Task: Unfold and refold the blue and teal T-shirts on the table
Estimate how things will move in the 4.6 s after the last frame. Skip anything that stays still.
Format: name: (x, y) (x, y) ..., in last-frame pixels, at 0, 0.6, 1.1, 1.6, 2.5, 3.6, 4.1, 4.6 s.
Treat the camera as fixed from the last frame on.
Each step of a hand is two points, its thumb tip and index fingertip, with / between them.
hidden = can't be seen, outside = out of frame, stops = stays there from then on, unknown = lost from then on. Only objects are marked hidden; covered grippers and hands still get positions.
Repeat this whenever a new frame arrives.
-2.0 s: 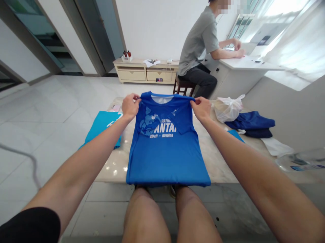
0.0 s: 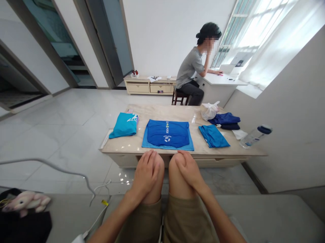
royal blue printed T-shirt: (168, 134) (168, 134) (168, 134) (168, 134) (169, 133) (165, 135) (165, 138) (160, 138)
left hand: (157, 162)/(157, 151) (161, 153)/(160, 156) (160, 153)/(160, 154) (160, 152)/(160, 154) (147, 155)/(150, 156) (186, 145)/(185, 144) (185, 145)/(184, 145) (163, 140)/(163, 142)
right hand: (178, 157)/(177, 150) (173, 154)/(174, 154) (174, 154)/(174, 154) (175, 154)/(175, 154) (189, 132)/(188, 134) (192, 137)/(192, 139) unknown

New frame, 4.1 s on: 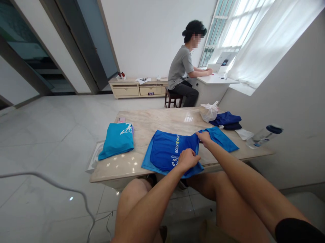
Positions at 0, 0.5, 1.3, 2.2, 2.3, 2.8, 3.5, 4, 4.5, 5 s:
royal blue printed T-shirt: (172, 152) (164, 151) (163, 153) (166, 149) (167, 144) (173, 145) (171, 149) (172, 149) (211, 144) (269, 168)
left hand: (197, 158)/(196, 158) (169, 154)/(169, 156) (151, 161)/(148, 159) (159, 141)/(155, 142) (159, 136)/(156, 138) (163, 138)/(157, 139) (157, 142)/(155, 142) (155, 142)/(153, 143) (161, 141)/(160, 142) (190, 140)/(186, 141)

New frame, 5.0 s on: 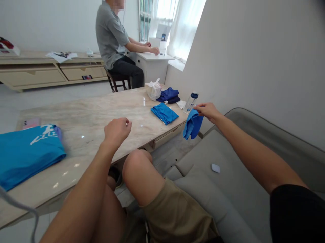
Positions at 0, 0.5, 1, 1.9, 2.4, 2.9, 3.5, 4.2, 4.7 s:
royal blue printed T-shirt: (192, 124) (168, 105) (166, 114) stops
left hand: (130, 122)/(128, 124) (133, 121)/(132, 123) (141, 121)/(140, 124) (100, 182)/(107, 176) (98, 183)/(106, 179) (89, 186)/(99, 182) (98, 181)/(105, 178) (105, 186)/(111, 181) (96, 183)/(105, 178)
right hand: (192, 107)/(196, 107) (177, 106)/(179, 107) (162, 138)/(162, 142) (152, 155)/(145, 149) (149, 157)/(142, 151) (143, 158)/(134, 159) (140, 159)/(134, 155) (145, 157)/(141, 154) (110, 149)/(114, 148)

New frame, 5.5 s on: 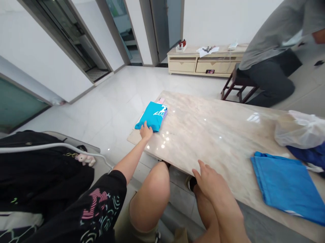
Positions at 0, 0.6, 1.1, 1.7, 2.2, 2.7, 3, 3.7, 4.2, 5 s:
teal T-shirt with logos: (152, 116) (150, 116) (152, 115) (159, 111) (164, 124) (163, 124) (174, 126) (199, 145) (186, 154) (189, 147)
left hand: (150, 127)/(146, 122) (146, 125)/(145, 122) (146, 123)/(145, 123) (177, 107)/(175, 105) (177, 133)/(178, 130) (163, 128)/(163, 127) (176, 120)/(177, 120) (187, 123)/(188, 123) (173, 135)/(174, 136) (167, 140)/(169, 138)
right hand: (194, 169)/(196, 162) (189, 168)/(191, 160) (187, 166)/(189, 161) (200, 165)/(203, 157) (208, 159)/(210, 153) (199, 160)/(203, 158) (199, 157)/(203, 150) (219, 154)/(216, 151) (195, 156)/(199, 158) (220, 141)/(221, 143)

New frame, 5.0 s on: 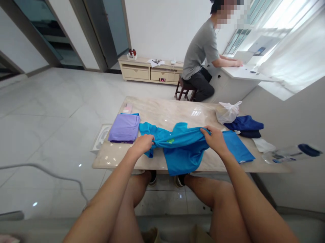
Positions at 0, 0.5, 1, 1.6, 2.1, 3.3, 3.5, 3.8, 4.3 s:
teal T-shirt with logos: (178, 145) (172, 151) (176, 153) (191, 147) (204, 149) (188, 138) (189, 134) (187, 141) (189, 171)
left hand: (153, 146)/(154, 144) (154, 157)/(152, 150) (173, 140)/(173, 139) (185, 146)/(175, 128) (187, 147)/(185, 145) (157, 133)/(160, 132) (159, 139)/(160, 139) (157, 141)/(157, 142) (138, 153)/(140, 149)
right hand: (201, 130)/(200, 132) (186, 151)/(188, 151) (170, 150)/(168, 141) (196, 132)/(194, 137) (221, 128)/(218, 142) (207, 123)/(206, 133) (205, 128)/(207, 139) (202, 130)/(201, 138) (220, 161)/(213, 158)

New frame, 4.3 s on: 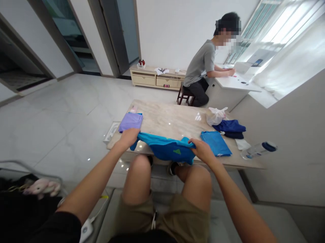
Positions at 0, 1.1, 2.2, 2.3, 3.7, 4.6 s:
teal T-shirt with logos: (167, 148) (168, 161) (169, 140) (169, 141) (171, 131) (171, 131)
left hand: (138, 138)/(139, 136) (119, 151)/(125, 145) (155, 142)/(152, 136) (154, 143)/(150, 137) (152, 150)/(155, 152) (154, 169)/(159, 163)
right hand: (192, 148)/(188, 145) (224, 172)/(218, 166) (183, 147)/(188, 142) (185, 149)/(189, 144) (189, 157)/(184, 154) (176, 173)/(180, 163)

